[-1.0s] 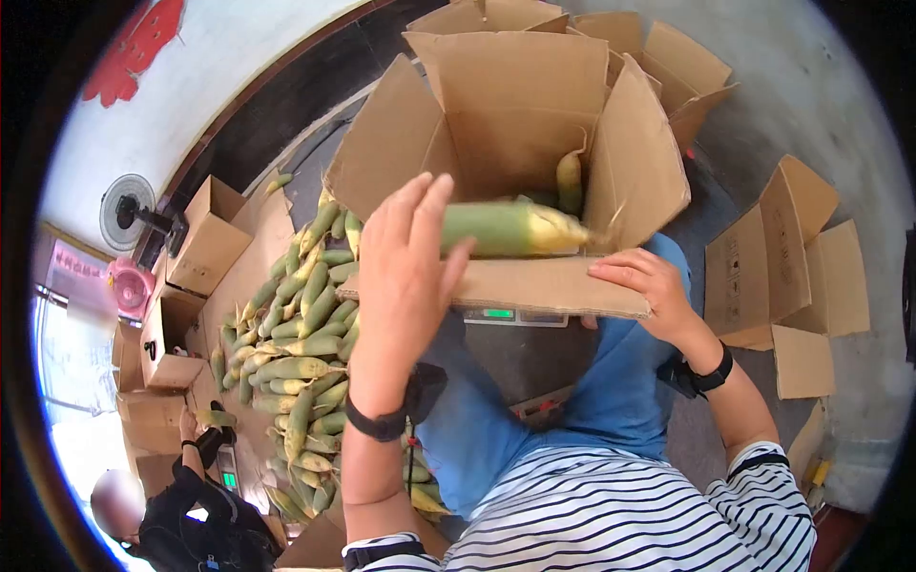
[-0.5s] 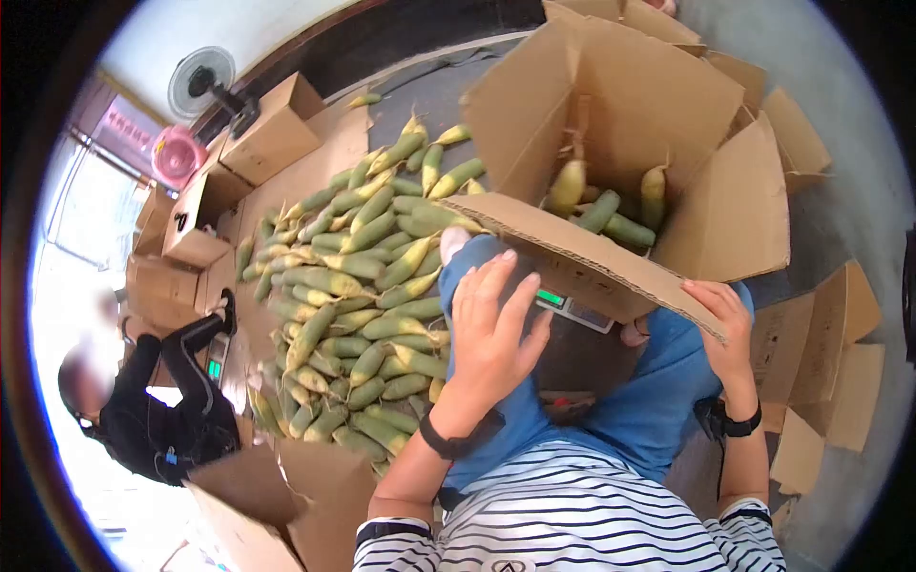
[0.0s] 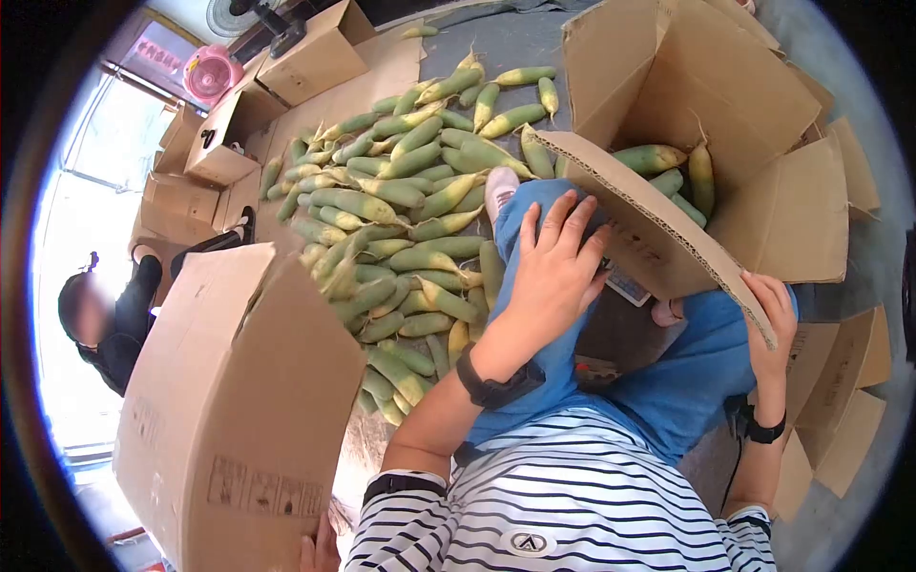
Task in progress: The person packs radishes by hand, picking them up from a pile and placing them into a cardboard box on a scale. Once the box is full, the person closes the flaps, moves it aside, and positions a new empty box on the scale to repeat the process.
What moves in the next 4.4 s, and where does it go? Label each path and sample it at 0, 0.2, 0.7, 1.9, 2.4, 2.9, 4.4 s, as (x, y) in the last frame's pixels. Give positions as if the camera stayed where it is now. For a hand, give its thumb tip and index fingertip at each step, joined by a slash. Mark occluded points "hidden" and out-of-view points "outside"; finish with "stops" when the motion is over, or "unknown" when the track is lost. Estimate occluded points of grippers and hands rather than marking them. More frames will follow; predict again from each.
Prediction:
green radish: hidden (425, 286) (459, 297) (706, 63) hidden hidden hidden
green radish: hidden hidden hidden hidden (434, 338) (431, 332) (692, 172)
left hand: (600, 278)/(605, 232) (597, 274)/(602, 231) (457, 323)/(442, 312) (594, 76)/(550, 22) (439, 341)/(416, 334) (450, 348)/(424, 344) (550, 226)/(532, 186)

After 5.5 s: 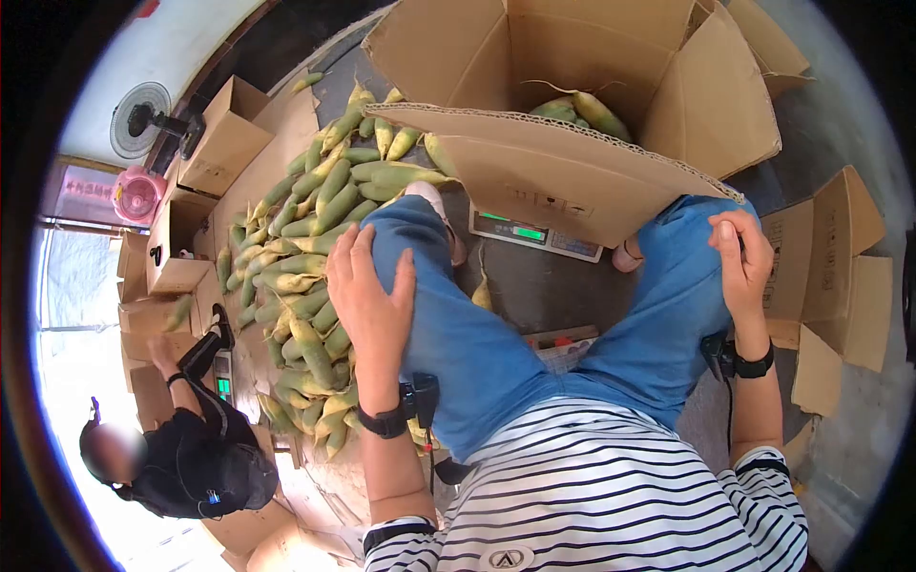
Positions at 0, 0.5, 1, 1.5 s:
right hand: (723, 223)/(715, 224) (718, 220)/(713, 222) (717, 224)/(710, 224) (766, 256)/(763, 249)

